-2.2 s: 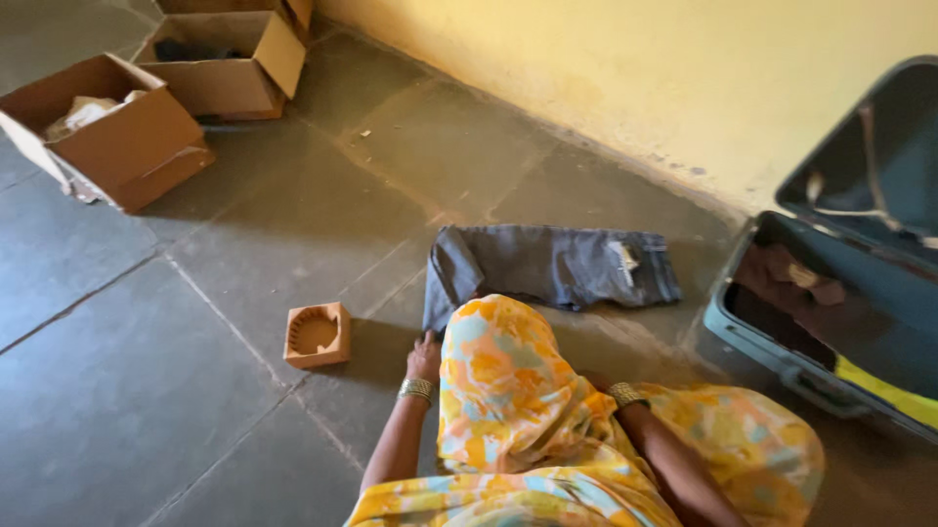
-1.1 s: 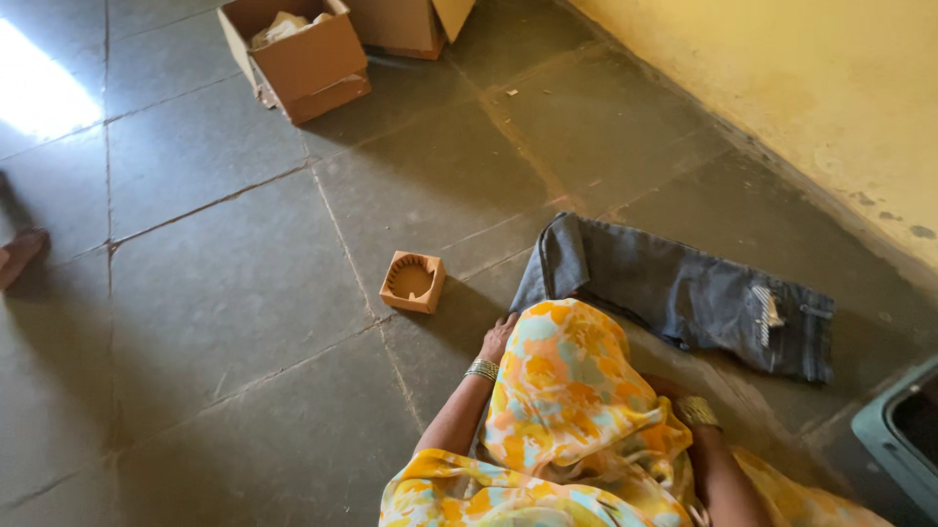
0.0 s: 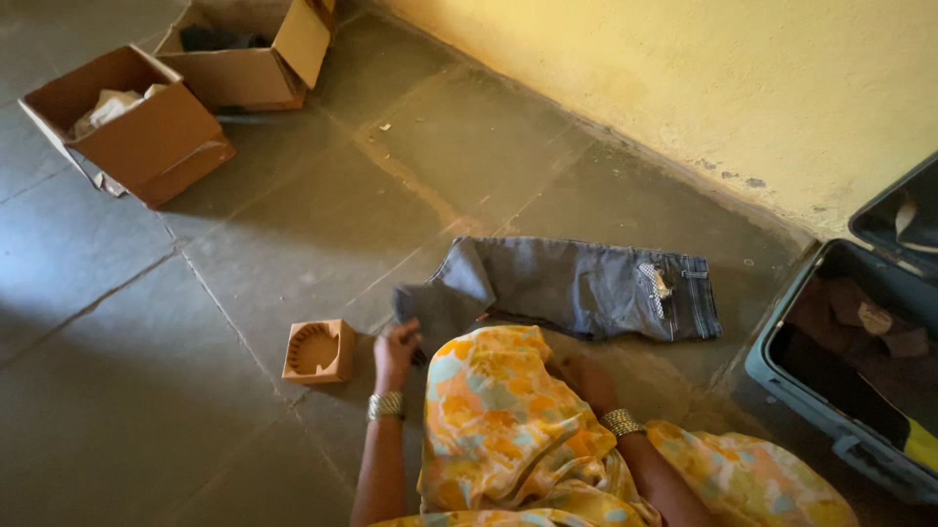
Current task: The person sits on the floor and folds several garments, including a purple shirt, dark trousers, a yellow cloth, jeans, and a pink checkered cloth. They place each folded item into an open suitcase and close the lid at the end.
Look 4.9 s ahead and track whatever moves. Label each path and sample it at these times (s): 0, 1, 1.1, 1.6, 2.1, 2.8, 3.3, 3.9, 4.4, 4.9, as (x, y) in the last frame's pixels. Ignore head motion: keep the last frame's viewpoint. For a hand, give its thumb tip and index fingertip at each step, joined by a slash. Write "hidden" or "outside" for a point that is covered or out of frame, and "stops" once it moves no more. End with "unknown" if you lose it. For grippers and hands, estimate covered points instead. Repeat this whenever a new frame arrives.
blue-grey jeans: (542, 284) (562, 237) (569, 197) (570, 211) (597, 216) (590, 204) (600, 216) (606, 236) (608, 239) (628, 223)
left hand: (421, 336)/(417, 321) (430, 181)/(437, 162) (432, 188)/(439, 170) (477, 191)/(483, 172) (552, 190)/(551, 172) (538, 248)/(537, 227) (515, 260)/(514, 260) (521, 261)/(511, 234) (504, 262)/(490, 267) (516, 275)/(511, 257)
right hand: (555, 370)/(559, 350) (645, 252)/(644, 234) (606, 263)/(601, 244) (513, 306)/(522, 261) (531, 264)/(537, 252) (625, 182)/(627, 161) (661, 170)/(669, 149) (634, 238)/(641, 219) (539, 312)/(548, 277) (599, 256)/(611, 264)

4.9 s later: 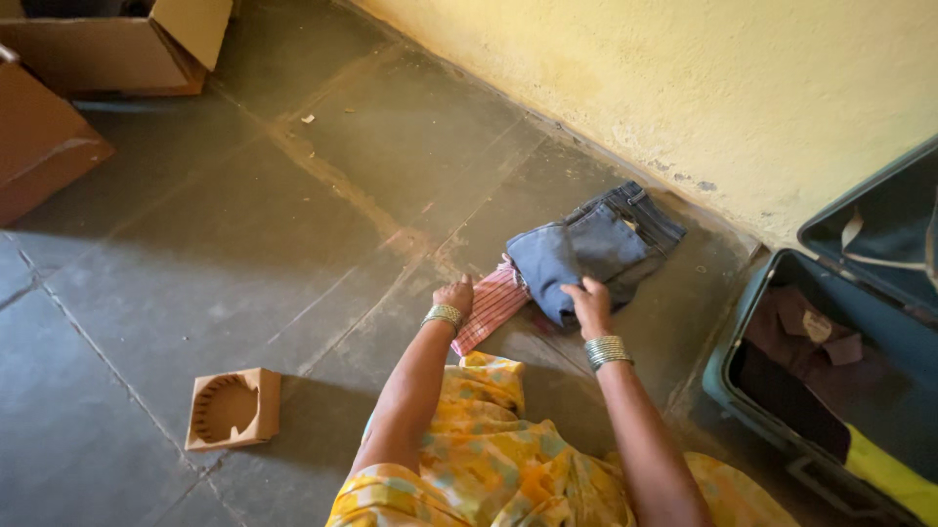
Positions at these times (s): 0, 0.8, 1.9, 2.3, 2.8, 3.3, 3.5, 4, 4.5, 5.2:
blue-grey jeans: (594, 252) (537, 284) (526, 298) (544, 310) (565, 313) (549, 312) (545, 312) (558, 308) (547, 300) (541, 299)
left hand: (472, 301)/(467, 279) (453, 285)/(444, 271) (429, 275)/(415, 257) (449, 287)/(423, 260) (500, 272)/(492, 242) (468, 278)/(449, 246) (473, 278)/(457, 245) (517, 277)/(513, 264) (539, 319)/(539, 283) (555, 328)/(566, 301)
right hand: (562, 288)/(574, 297) (461, 313)/(463, 289) (619, 329)/(636, 330) (608, 337)/(634, 321) (574, 345)/(597, 319) (635, 341)/(695, 340) (629, 338)/(658, 337) (648, 305)/(662, 288) (612, 313)/(634, 296) (605, 309)/(606, 290)

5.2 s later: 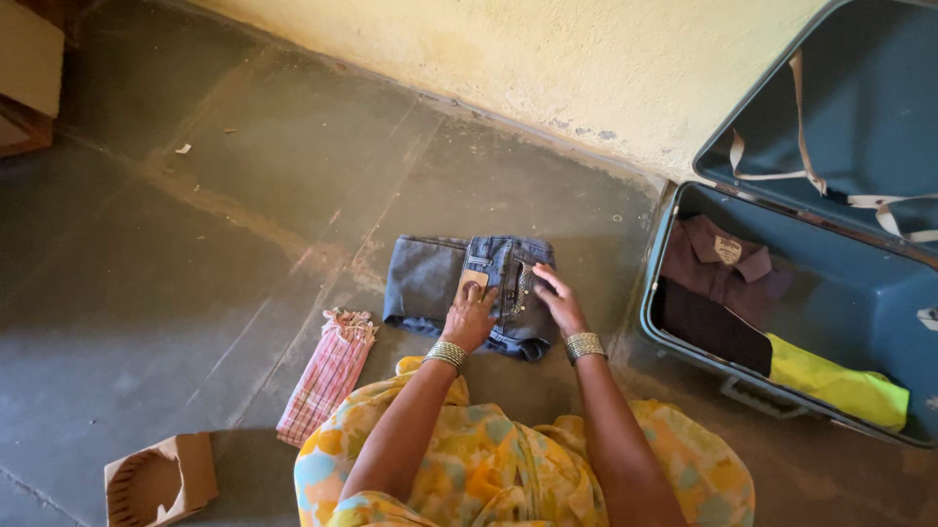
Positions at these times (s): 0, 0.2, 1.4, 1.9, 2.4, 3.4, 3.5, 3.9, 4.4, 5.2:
blue-grey jeans: (469, 290) (473, 291) (462, 280) (447, 284) (456, 285) (517, 334) (517, 335) (514, 342) (534, 370) (539, 355)
left hand: (489, 315)/(494, 286) (497, 322)/(496, 286) (439, 272)/(431, 284) (428, 273)/(421, 286) (444, 275)/(435, 292) (519, 311)/(511, 286) (513, 309)/(508, 283) (506, 317)/(494, 288) (498, 334)/(447, 308) (495, 319)/(506, 320)
right hand: (533, 285)/(531, 265) (538, 288)/(559, 269) (458, 322)/(457, 297) (441, 298)/(446, 268) (454, 306)/(459, 274) (521, 301)/(521, 276) (519, 299)/(520, 273) (518, 303)/(523, 281) (568, 343)/(585, 361) (563, 329)/(545, 336)

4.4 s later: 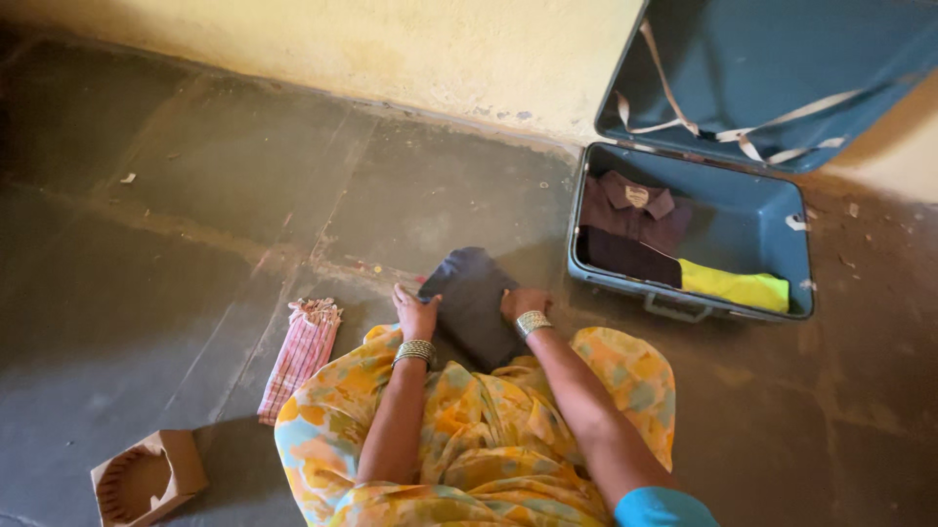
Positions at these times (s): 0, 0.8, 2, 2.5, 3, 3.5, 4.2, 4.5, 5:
blue-grey jeans: (472, 305) (476, 275) (727, 201) (730, 208) (731, 192) (706, 223) stops
pink checkered cloth: (300, 360) (300, 360) (300, 360) (300, 360) (300, 360) (300, 360) (300, 360) (300, 360) (269, 368)
left hand: (441, 291)/(392, 278) (435, 275)/(447, 280) (463, 349)/(456, 295) (464, 349)/(458, 292) (464, 349)/(458, 292) (464, 348)/(457, 295) (394, 298)/(387, 295) (296, 323)/(278, 313) (383, 339)/(367, 326)
right hand: (505, 290)/(523, 304) (495, 275)/(484, 288) (733, 233)/(783, 249) (721, 240)/(766, 256) (665, 230)/(702, 227) (603, 253)/(618, 251) (476, 348)/(484, 343) (481, 359)/(491, 341) (460, 355)/(466, 337)

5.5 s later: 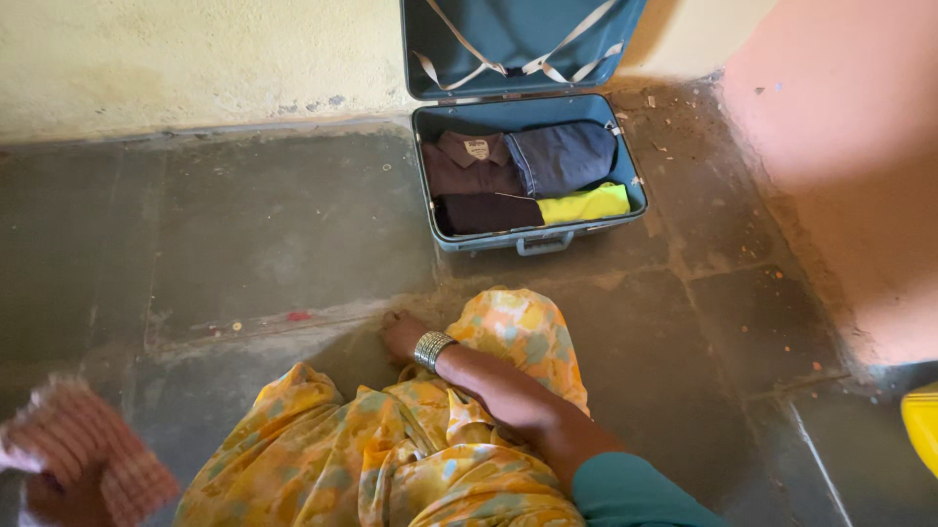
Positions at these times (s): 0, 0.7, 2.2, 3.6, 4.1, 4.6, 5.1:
pink checkered cloth: (88, 451) (370, 333) (329, 290) stops
left hand: (289, 374)/(274, 369) (355, 343)/(352, 341) (270, 336)/(248, 323) (320, 340)/(324, 338) (332, 336)/(333, 332) (328, 334)/(322, 332) (328, 325)/(320, 307)
right hand: (393, 363)/(394, 341) (367, 299)/(363, 297) (375, 317)/(372, 320) (329, 325)/(326, 318) (336, 335)/(320, 324) (327, 325)/(321, 313) (329, 323)/(326, 313)

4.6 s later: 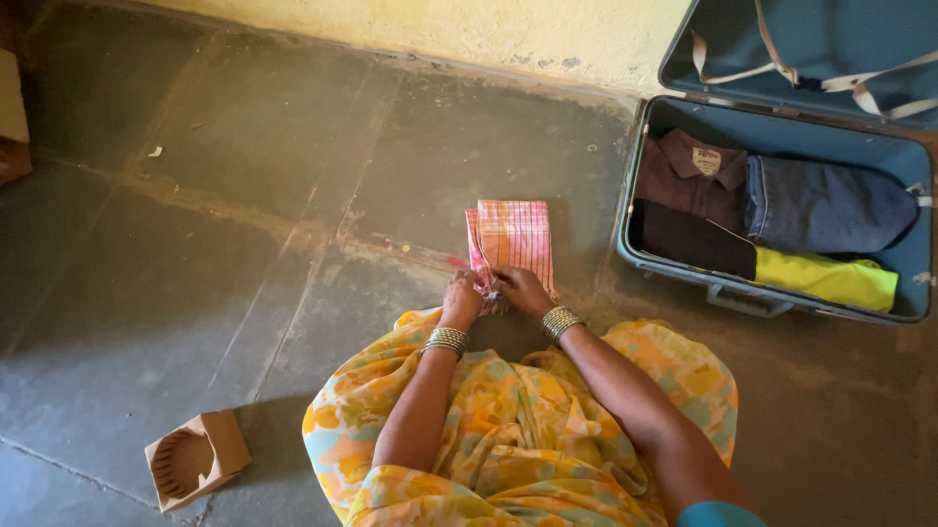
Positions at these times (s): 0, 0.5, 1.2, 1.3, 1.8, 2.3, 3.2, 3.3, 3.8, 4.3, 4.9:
pink checkered cloth: (510, 250) (509, 251) (509, 252) (511, 251) (514, 249) (512, 249) (511, 248) (511, 247) (511, 248) (503, 261) (551, 260)
left hand: (486, 288)/(481, 283) (489, 280)/(490, 261) (482, 278)/(482, 267) (485, 277)/(478, 263) (495, 273)/(488, 273) (498, 278)/(489, 275) (510, 264)/(500, 267) (509, 261)/(499, 263) (502, 257)/(491, 250) (479, 253)/(469, 241) (471, 258)/(461, 248)
right hand: (491, 282)/(490, 268) (493, 280)/(493, 269) (501, 277)/(497, 268) (507, 270)/(505, 261) (517, 272)/(515, 266) (517, 276)/(515, 273) (507, 269)/(513, 252) (507, 262)/(518, 240) (511, 273)/(506, 243) (533, 280)/(508, 254) (566, 213)/(549, 199)

